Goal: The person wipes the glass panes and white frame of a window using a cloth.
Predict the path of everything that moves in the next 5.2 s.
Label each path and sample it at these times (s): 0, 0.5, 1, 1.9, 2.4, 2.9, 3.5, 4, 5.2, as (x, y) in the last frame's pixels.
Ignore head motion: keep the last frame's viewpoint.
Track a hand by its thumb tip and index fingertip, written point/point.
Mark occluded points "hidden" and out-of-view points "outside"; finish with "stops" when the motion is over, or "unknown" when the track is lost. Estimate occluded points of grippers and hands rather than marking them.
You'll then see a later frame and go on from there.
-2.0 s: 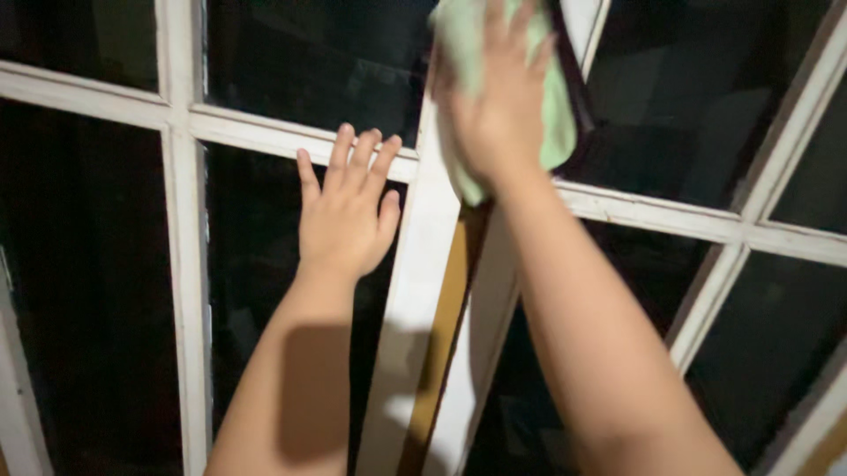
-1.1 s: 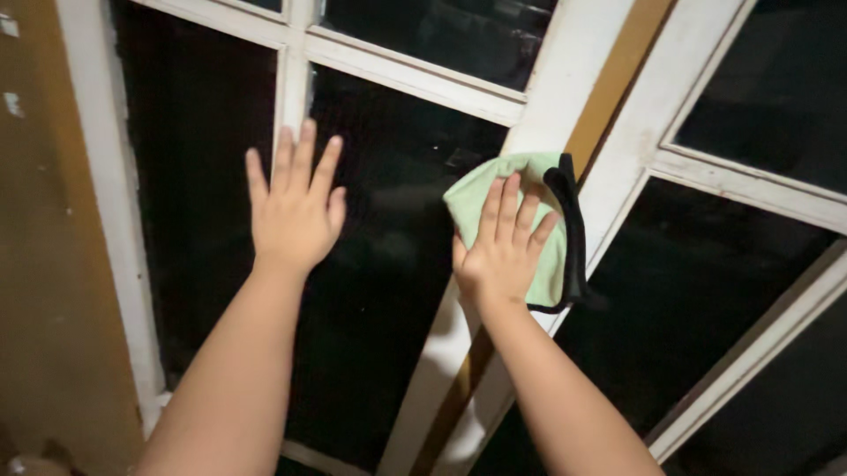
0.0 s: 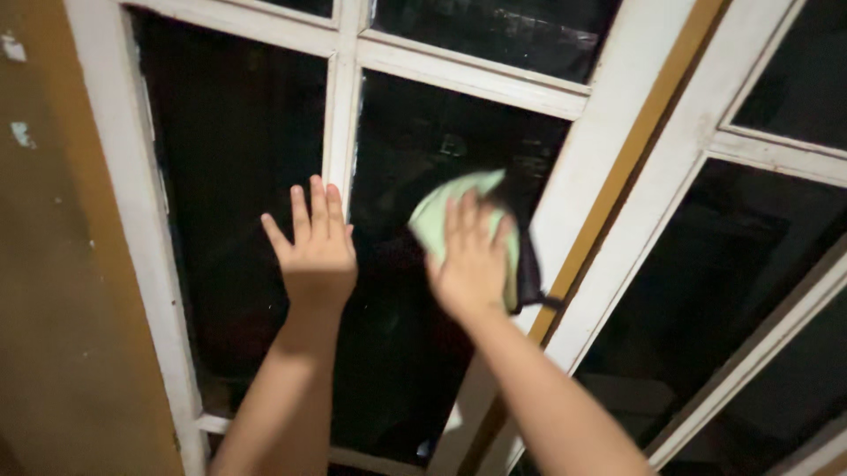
light green cloth with black trim: (474, 238) (402, 240) (490, 245) (495, 286) (499, 269) (503, 349) (492, 218) (491, 242) (579, 190)
left hand: (349, 226)/(328, 186) (355, 234)/(337, 193) (361, 246)/(347, 199) (430, 210)/(424, 159) (430, 209)/(443, 168) (434, 212)/(447, 172) (440, 215)/(449, 183) (439, 214)/(450, 174) (420, 215)/(435, 176)
right hand: (431, 256)/(455, 199) (366, 262)/(375, 212) (430, 253)/(458, 198) (450, 290)/(481, 256) (442, 286)/(475, 244) (456, 354)/(474, 320) (447, 224)/(471, 187) (447, 251)/(465, 215) (534, 178)/(567, 140)

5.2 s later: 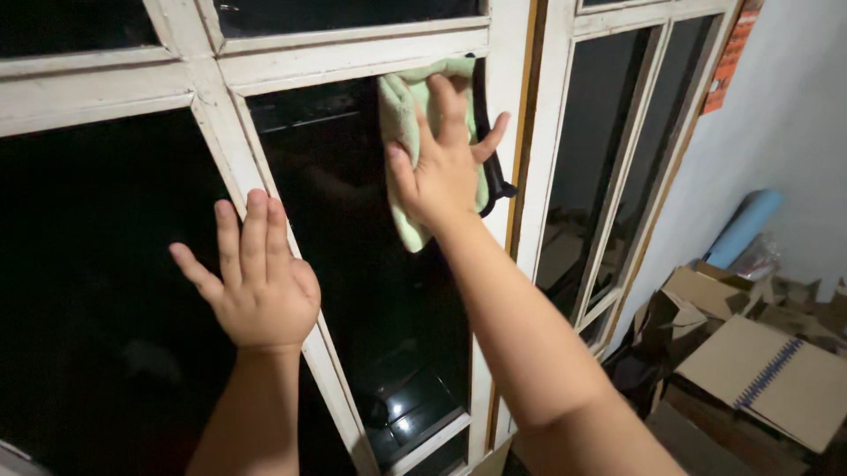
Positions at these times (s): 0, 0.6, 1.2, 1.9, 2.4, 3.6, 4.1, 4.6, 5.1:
light green cloth with black trim: (439, 143) (453, 271) (553, 223) (499, 221) (504, 349) (406, 345) outside (349, 312) (424, 233)
left hand: (282, 256)/(272, 201) (285, 251)/(275, 202) (257, 259)/(250, 214) (264, 255)/(255, 208) (274, 254)/(276, 212) (303, 256)/(307, 196) (301, 266)/(303, 205) (325, 375)/(307, 344) (329, 377)/(318, 338)
right hand: (389, 149)/(401, 94) (410, 282)/(437, 239) (559, 230)/(546, 211) (457, 234)/(484, 193) (500, 355)/(506, 332) (375, 386)/(368, 352) (473, 460)/(462, 456) (306, 362)/(323, 294) (364, 234)/(420, 188)

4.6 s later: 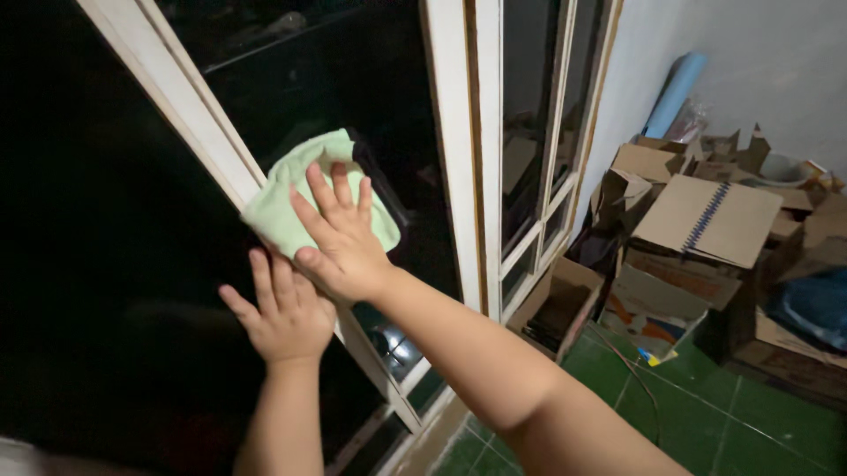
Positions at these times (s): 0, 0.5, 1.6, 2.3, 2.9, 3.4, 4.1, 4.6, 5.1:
light green cloth with black trim: (322, 201) (375, 110) (357, 189) (439, 306) (356, 115) (387, 266) (406, 326) (429, 291) (411, 355)
left hand: (313, 271)/(288, 245) (318, 272)/(297, 238) (330, 282)/(310, 258) (331, 274)/(312, 249) (344, 244)/(333, 212) (361, 331)/(366, 305) (348, 341)/(350, 314) (348, 355)/(354, 330) (345, 353)/(352, 325)
right hand: (293, 252)/(291, 189) (317, 121)/(361, 62) (324, 220)/(341, 173) (450, 286)/(457, 289) (337, 147)/(345, 95) (360, 300)/(373, 267) (375, 355)/(386, 325) (419, 289)/(443, 270) (419, 336)/(431, 329)

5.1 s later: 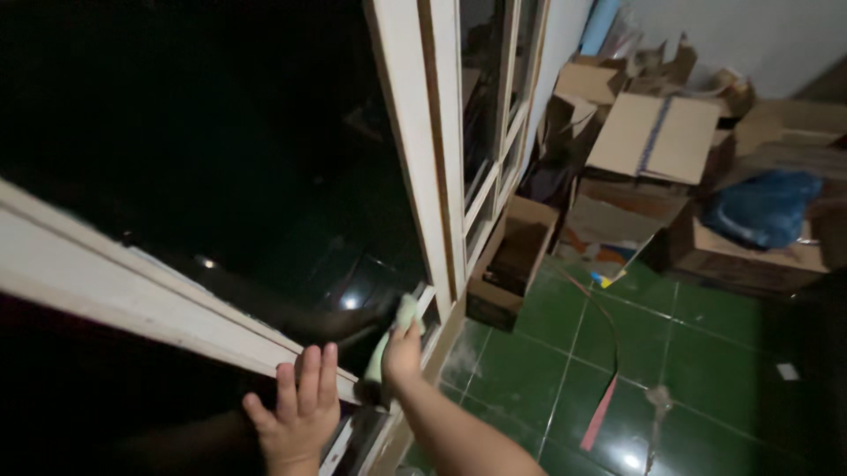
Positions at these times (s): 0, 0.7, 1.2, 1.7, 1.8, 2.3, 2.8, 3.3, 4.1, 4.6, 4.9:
light green cloth with black trim: (394, 341) (394, 303) outside (223, 344) (202, 321) outside (157, 368) outside (269, 310) outside outside
left hand: (327, 370)/(327, 341) (297, 376)/(293, 342) outside outside outside outside outside outside outside outside outside
right hand: (400, 321)/(410, 309) (399, 287)/(389, 266) outside (207, 394)/(166, 368) (192, 369)/(154, 336) outside (139, 429)/(101, 388) outside (240, 348)/(236, 290) outside outside

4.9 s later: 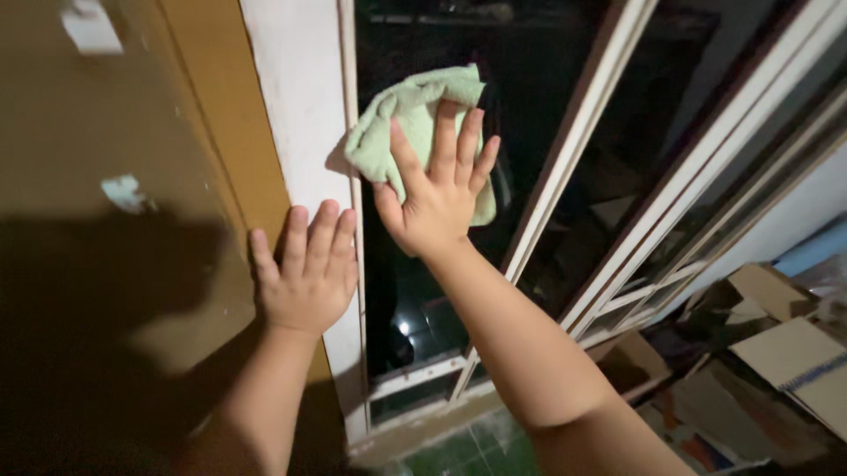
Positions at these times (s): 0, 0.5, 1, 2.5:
light green cloth with black trim: (423, 143) (383, 325) (414, 397) (419, 361)
left hand: (349, 249)/(349, 207) (323, 346)/(332, 317) (325, 364)/(331, 342) (308, 388)/(308, 359)
right hand: (380, 177)/(391, 123) (371, 348)/(366, 324) (412, 417)/(388, 414) (406, 382)/(399, 361)

